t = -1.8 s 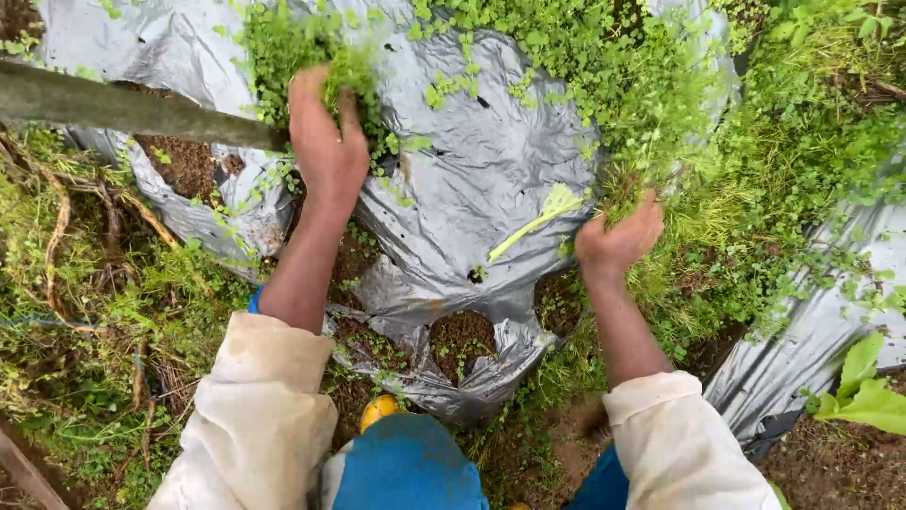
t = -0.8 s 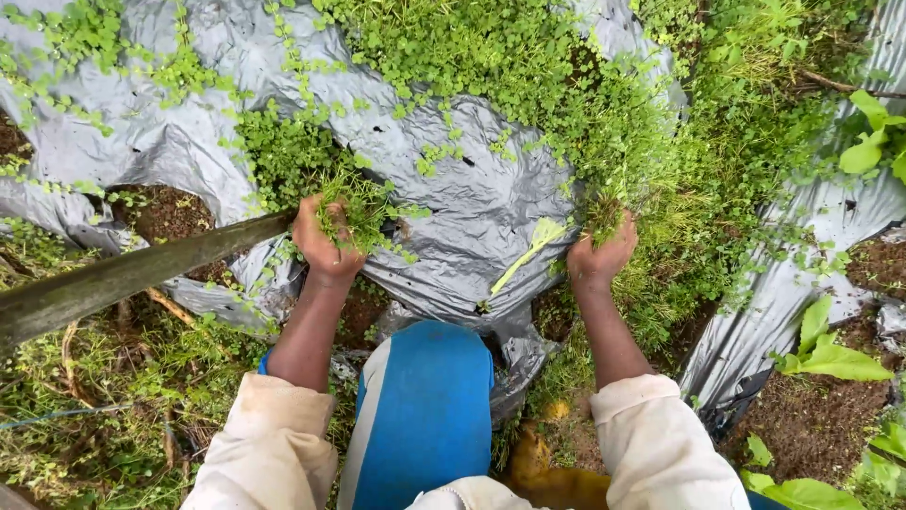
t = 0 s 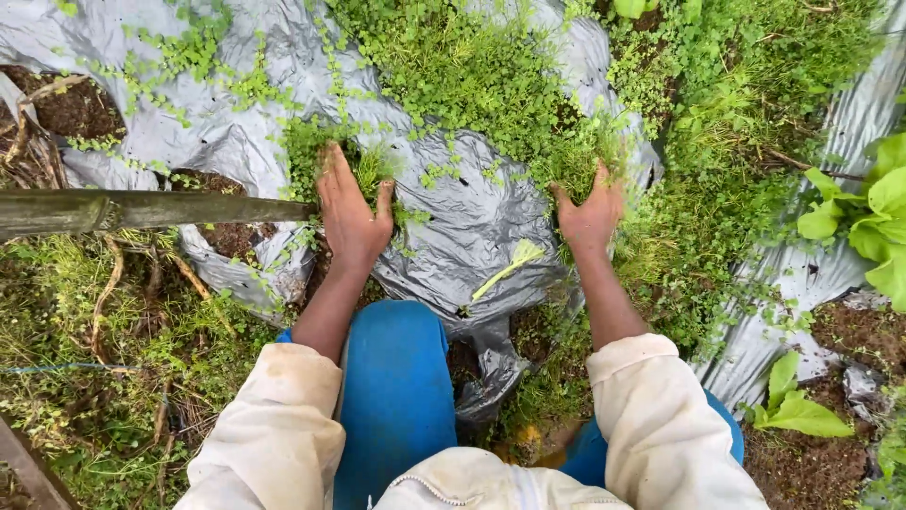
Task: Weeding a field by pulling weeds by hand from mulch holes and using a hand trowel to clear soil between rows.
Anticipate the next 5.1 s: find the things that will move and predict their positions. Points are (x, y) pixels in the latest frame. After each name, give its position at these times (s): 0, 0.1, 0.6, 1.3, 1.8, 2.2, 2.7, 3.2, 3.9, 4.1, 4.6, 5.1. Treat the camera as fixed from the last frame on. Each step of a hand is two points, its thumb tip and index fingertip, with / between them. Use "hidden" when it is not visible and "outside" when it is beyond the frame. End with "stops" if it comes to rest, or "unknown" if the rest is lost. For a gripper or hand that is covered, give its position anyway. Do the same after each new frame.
bunch of wispy green weeds: (595, 149) (589, 158) (595, 156) (587, 164) (624, 153) hidden hidden hidden hidden hidden hidden hidden
small clump of grass and clover: hidden hidden hidden hidden hidden (597, 169) (585, 171) (632, 143) hidden hidden hidden hidden
handful of light green weeds: hidden hidden hidden hidden hidden hidden hidden hidden (580, 139) (572, 135) (657, 111) (753, 148)
left hand: (386, 186)/(337, 146) (373, 188)/(346, 149) (365, 196)/(356, 174) (362, 194)/(354, 173) (363, 193)/(356, 173) (360, 191)/(355, 174) (361, 193)/(356, 175) (359, 195)/(355, 174) (361, 198)/(353, 171) stops
right hand: (555, 188)/(600, 163) (561, 201)/(592, 183) (619, 177)/(607, 177) (590, 197)/(594, 165) (619, 174)/(623, 190) (565, 207)/(593, 160) (586, 209)/(592, 177) (609, 174)/(635, 146) (539, 168)/(581, 132) (538, 164)/(565, 148) (642, 133)/(633, 153) (732, 163)/(765, 173)

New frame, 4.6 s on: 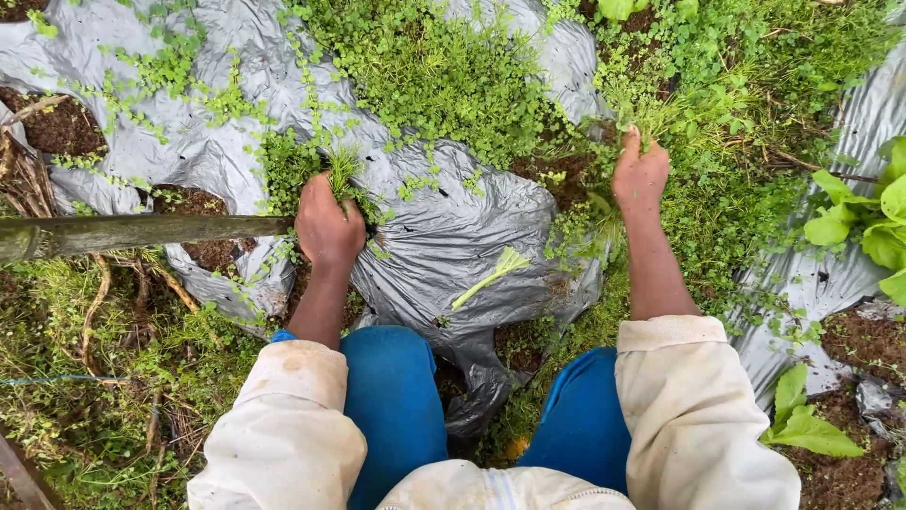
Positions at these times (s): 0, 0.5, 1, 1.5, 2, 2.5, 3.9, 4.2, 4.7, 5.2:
handful of light green weeds: (644, 113) (748, 150) hidden hidden hidden hidden hidden hidden hidden hidden
small weed clump with muddy roots: hidden hidden hidden (603, 181) (606, 178) (662, 142) hidden hidden hidden hidden
small clover sprigs: hidden hidden hidden hidden hidden hidden (615, 147) (618, 124) (577, 137) (697, 135)
right hand: (628, 137)/(621, 157) (726, 167)/(762, 176) (598, 201)/(630, 173) (575, 218)/(598, 201) (612, 197)/(616, 214) (627, 183)/(654, 169) (597, 183)/(601, 182) (604, 149)/(622, 129) (553, 163)/(560, 143) (684, 149)/(684, 138)

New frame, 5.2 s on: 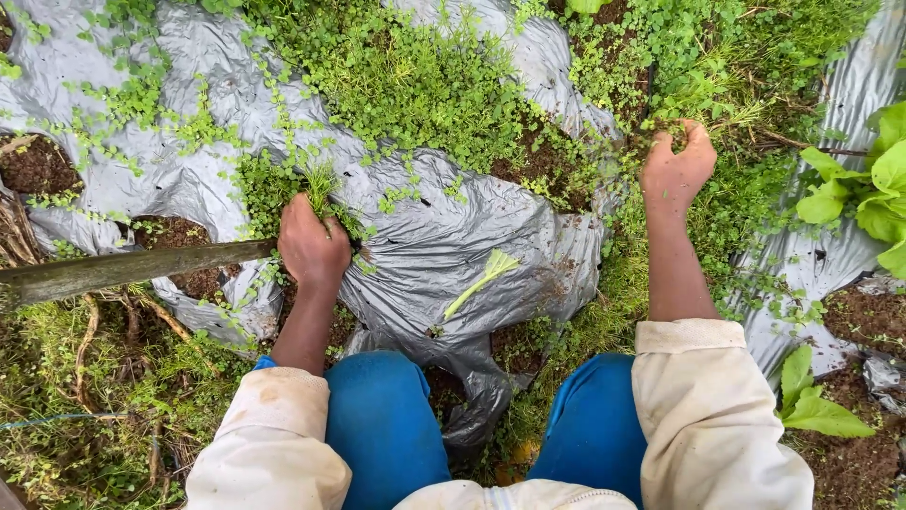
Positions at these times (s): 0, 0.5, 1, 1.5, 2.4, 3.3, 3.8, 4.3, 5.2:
right hand: (667, 139)/(666, 129) (606, 184)/(620, 146) (580, 180)/(588, 159) (588, 159)/(588, 156) (554, 158)/(558, 149) (556, 161)/(586, 133) (558, 132)/(566, 115) (553, 138)/(553, 131) (437, 127)/(445, 99)

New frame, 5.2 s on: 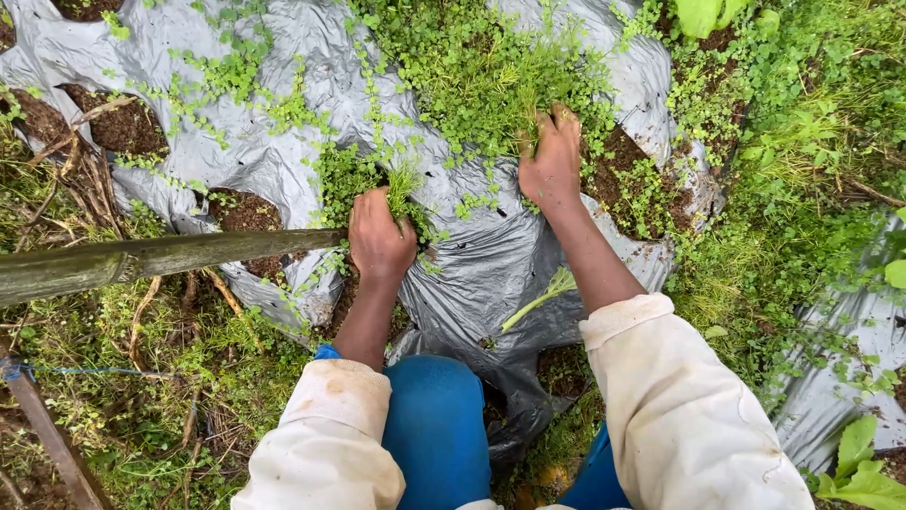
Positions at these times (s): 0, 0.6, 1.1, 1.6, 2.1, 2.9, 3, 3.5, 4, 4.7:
large clump of grassy weeds: (535, 96) (548, 83) (528, 70) (509, 73) (463, 62) (536, 74) (490, 75) (562, 67) (518, 124) (523, 110)
right hand: (526, 139)/(538, 111) (547, 109)/(547, 136) (478, 122)/(547, 69) (502, 92)/(507, 129) (419, 108)/(468, 51) (522, 81)/(520, 111) (462, 91)/(506, 69) (566, 89)/(559, 120) (505, 151)/(518, 118) (506, 148)/(531, 104)

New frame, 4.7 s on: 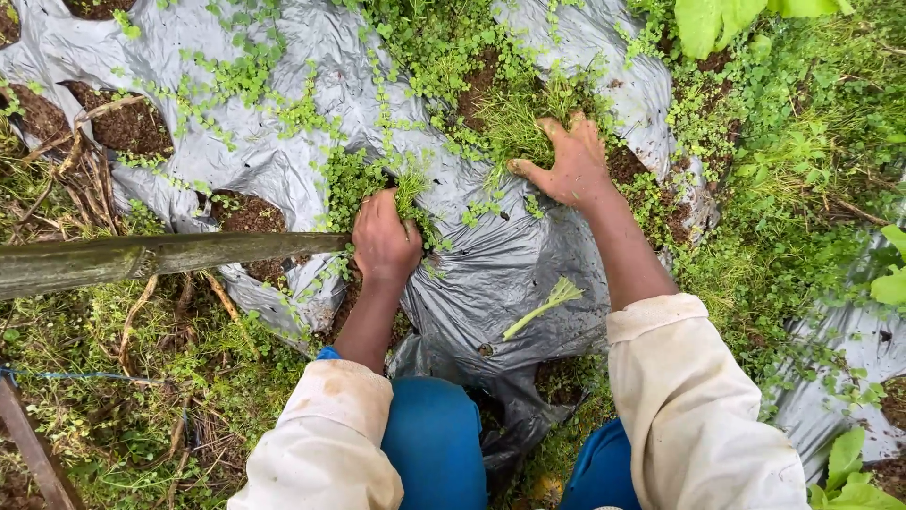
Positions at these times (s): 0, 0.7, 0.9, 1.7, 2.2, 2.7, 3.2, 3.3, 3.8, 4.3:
large clump of grassy weeds: (531, 120) (521, 121) (518, 119) (547, 147) (602, 97) (550, 117) (539, 119) (540, 121) (552, 116) (544, 128)
right hand: (515, 157)/(540, 115) (504, 156)/(521, 118) (525, 155)/(526, 131) (571, 192)/(561, 145) (587, 129)/(642, 67) (535, 138)/(555, 119) (554, 156)/(554, 90) (556, 151)/(555, 103) (539, 140)/(567, 87) (539, 160)/(566, 122)

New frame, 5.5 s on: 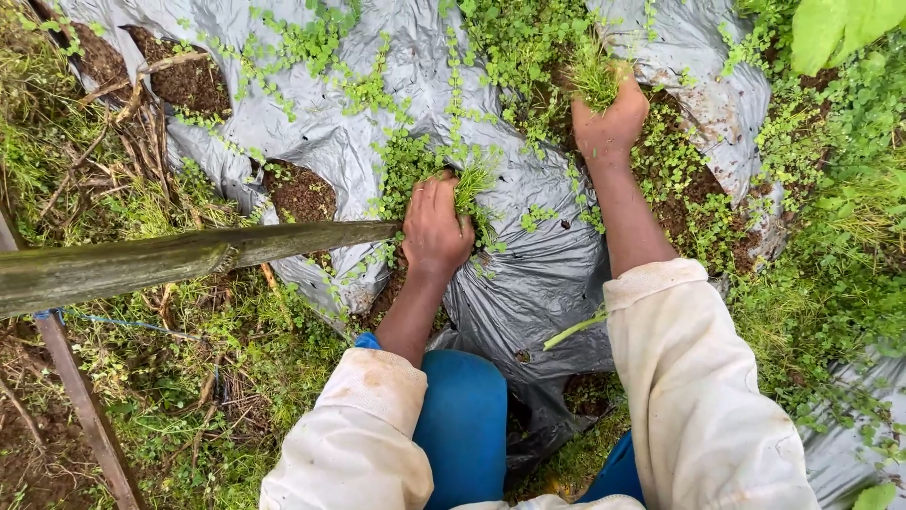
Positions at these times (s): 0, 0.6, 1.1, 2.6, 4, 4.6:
large clump of grassy weeds: (595, 74) (576, 68) (529, 29) (505, 24) (508, 50) (504, 30)
right hand: (580, 88)/(593, 79) (560, 95)/(593, 61) (493, 59)/outside (491, 41)/outside (493, 72)/(514, 33) (477, 40)/outside

